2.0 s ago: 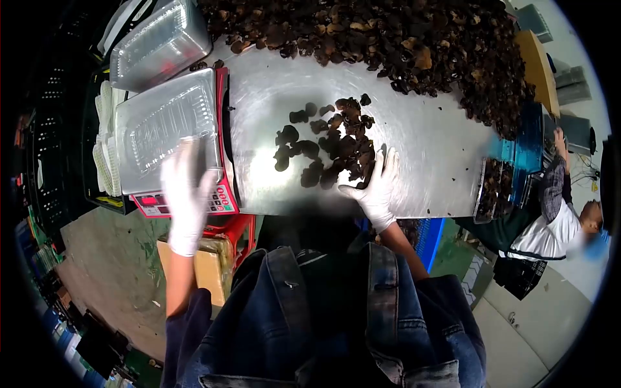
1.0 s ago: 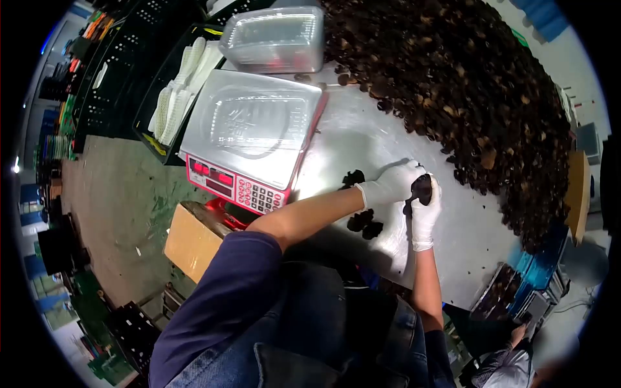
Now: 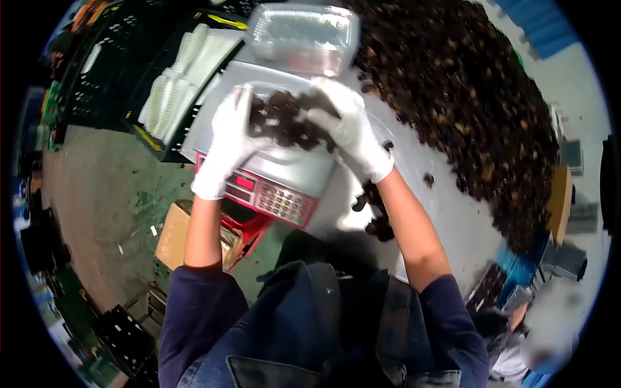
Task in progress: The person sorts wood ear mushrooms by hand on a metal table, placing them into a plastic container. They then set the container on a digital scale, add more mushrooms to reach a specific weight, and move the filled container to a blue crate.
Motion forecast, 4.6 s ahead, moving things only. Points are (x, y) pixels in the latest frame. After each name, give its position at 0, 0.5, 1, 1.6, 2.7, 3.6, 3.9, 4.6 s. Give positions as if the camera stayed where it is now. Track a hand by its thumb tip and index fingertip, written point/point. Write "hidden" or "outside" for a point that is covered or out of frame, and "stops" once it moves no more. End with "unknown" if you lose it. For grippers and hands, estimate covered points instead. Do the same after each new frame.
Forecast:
clear plastic container: (281, 118) (281, 118) (281, 118) (281, 118) (281, 118) (300, 129) (406, 205) (478, 295)
large handful of wood ear mushrooms: (285, 120) (273, 112) (273, 112) (273, 112) hidden hidden hidden hidden
small handful of wood ear mushrooms: (374, 211) (379, 217) (380, 205) (333, 130) hidden hidden hidden hidden
left hand: (267, 142)/(246, 86) (380, 207)/(385, 172) (378, 199)/(385, 183) (323, 117)/(322, 108) (168, 124)/(169, 114) (241, 110)/(244, 101) (370, 159)/(378, 148) (488, 264)/(491, 262)
right hand: (311, 117)/(316, 84) (363, 242)/(395, 208) (378, 214)/(388, 191) (325, 138)/(317, 114) (419, 180)/(416, 172) (362, 122)/(359, 117) (442, 226)/(440, 213) (467, 316)/(469, 309)

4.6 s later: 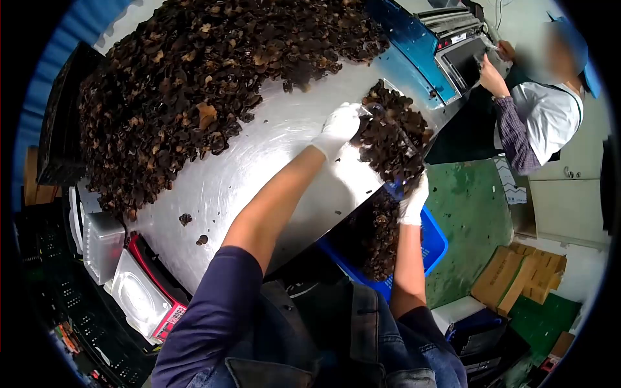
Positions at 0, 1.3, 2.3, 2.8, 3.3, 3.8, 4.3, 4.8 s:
clear plastic container: (388, 150) (366, 145) stops
small sorted pile of wood ear mushrooms: hidden hidden hidden (187, 195) (201, 198) (186, 220) (184, 228) (184, 228)
left hand: (354, 116)/(358, 107) (190, 227)/(178, 215) (208, 217)/(176, 200) (221, 213)/(183, 192) (202, 184)/(199, 176) (213, 210)/(205, 193) (197, 186)/(194, 177) (215, 135)/(208, 132)
right hand: (424, 169)/(415, 161) (204, 227)/(192, 210) (193, 150)/(184, 126) (245, 187)/(242, 158) (257, 174)/(250, 164) (234, 222)/(222, 210) (246, 170)/(244, 167) (230, 144)/(228, 136)

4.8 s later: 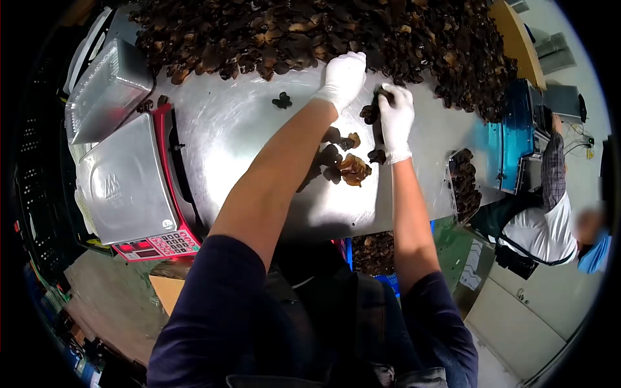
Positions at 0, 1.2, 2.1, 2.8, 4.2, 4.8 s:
small sorted pile of wood ear mushrooms: (340, 162) (340, 162) (333, 160) (310, 167) stops
left hand: (362, 72)/(357, 63) (345, 106)/(338, 91) (310, 122)/(317, 108) (312, 114)/(319, 106) (333, 111)/(332, 106) (298, 46)/(296, 25)
right hand: (381, 96)/(384, 88) (397, 208)/(400, 202) (398, 146)/(408, 127) (393, 112)/(399, 101) (369, 107)/(369, 101) (310, 41)/(303, 22)

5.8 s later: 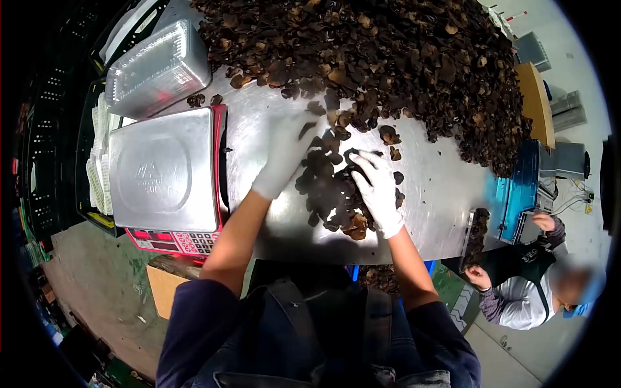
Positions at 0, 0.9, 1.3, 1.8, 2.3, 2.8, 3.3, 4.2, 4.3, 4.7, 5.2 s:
small sorted pile of wood ear mushrooms: (340, 189) (341, 187) (352, 200) (352, 200) (352, 200) (348, 196) (343, 195) stops
left hand: (315, 129)/(316, 119) (383, 208)/(388, 192) (339, 132)/(344, 119) (315, 144)/(319, 132) (361, 143)/(365, 139) (337, 185)/(345, 177) (356, 153)/(353, 146) (339, 167)/(349, 159) (338, 179)/(351, 169) (367, 106)/(366, 94) (333, 154)/(338, 137)
right hand: (354, 174)/(355, 159) (434, 180)/(433, 173) (368, 145)/(368, 130) (387, 167)/(394, 156) (424, 162)/(425, 152) (361, 144)/(363, 136) (407, 178)/(412, 166) (429, 259)/(425, 257) (429, 251)/(429, 251) (367, 129)/(373, 104) (397, 123)/(404, 107)

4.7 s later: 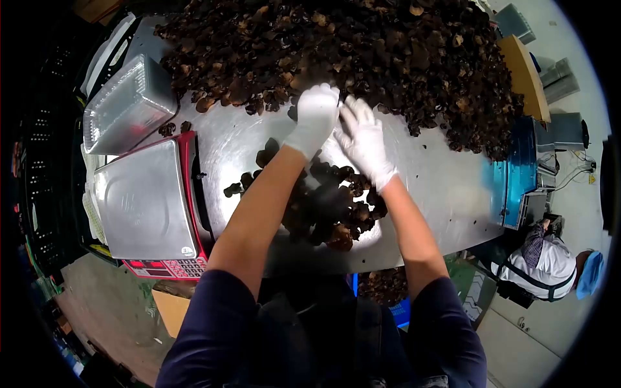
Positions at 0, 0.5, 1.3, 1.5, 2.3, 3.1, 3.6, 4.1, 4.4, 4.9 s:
small sorted pile of wood ear mushrooms: (325, 206) (325, 206) (325, 206) (325, 206) (314, 210) (304, 202) stops
left hand: (336, 109)/(333, 96) (304, 167)/(307, 147) (293, 143)/(295, 138) (298, 122)/(294, 109) (312, 181)/(320, 164) (278, 112)/(274, 92) (286, 117)/(287, 100) (300, 161)/(303, 151) (305, 137)/(301, 115) (304, 115)/(301, 96)
right hand: (339, 134)/(341, 106) (370, 123)/(375, 105) (390, 139)/(389, 134) (362, 144)/(361, 132) (339, 194)/(332, 174) (343, 116)/(345, 102) (327, 110)/(323, 95) (337, 154)/(337, 124) (324, 145)/(323, 120) (326, 107)/(326, 95)

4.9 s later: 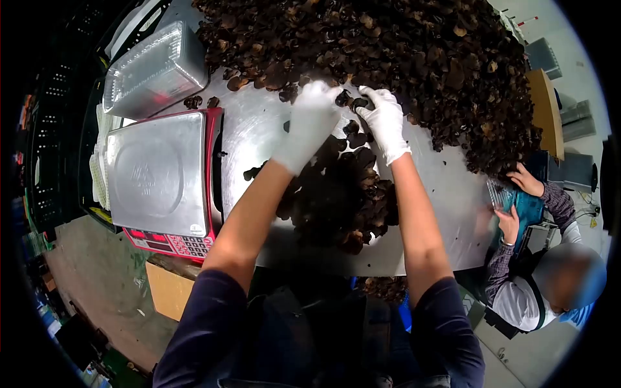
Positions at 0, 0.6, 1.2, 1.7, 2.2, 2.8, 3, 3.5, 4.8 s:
left hand: (338, 111)/(338, 93) (329, 130)/(332, 123) (353, 151)/(348, 149) (371, 142)/(365, 137) (365, 166)/(366, 160) (402, 166)/(409, 154) (397, 154)/(409, 138) (403, 124)/(400, 112) (403, 106)/(392, 106)
right hand: (360, 107)/(361, 95) (345, 173)/(348, 146) (344, 110)/(332, 98) (442, 260)/(438, 255) (410, 201)/(407, 185) (447, 137)/(461, 133) (428, 164)/(438, 149) (420, 161)/(426, 150) (440, 158)/(443, 150)

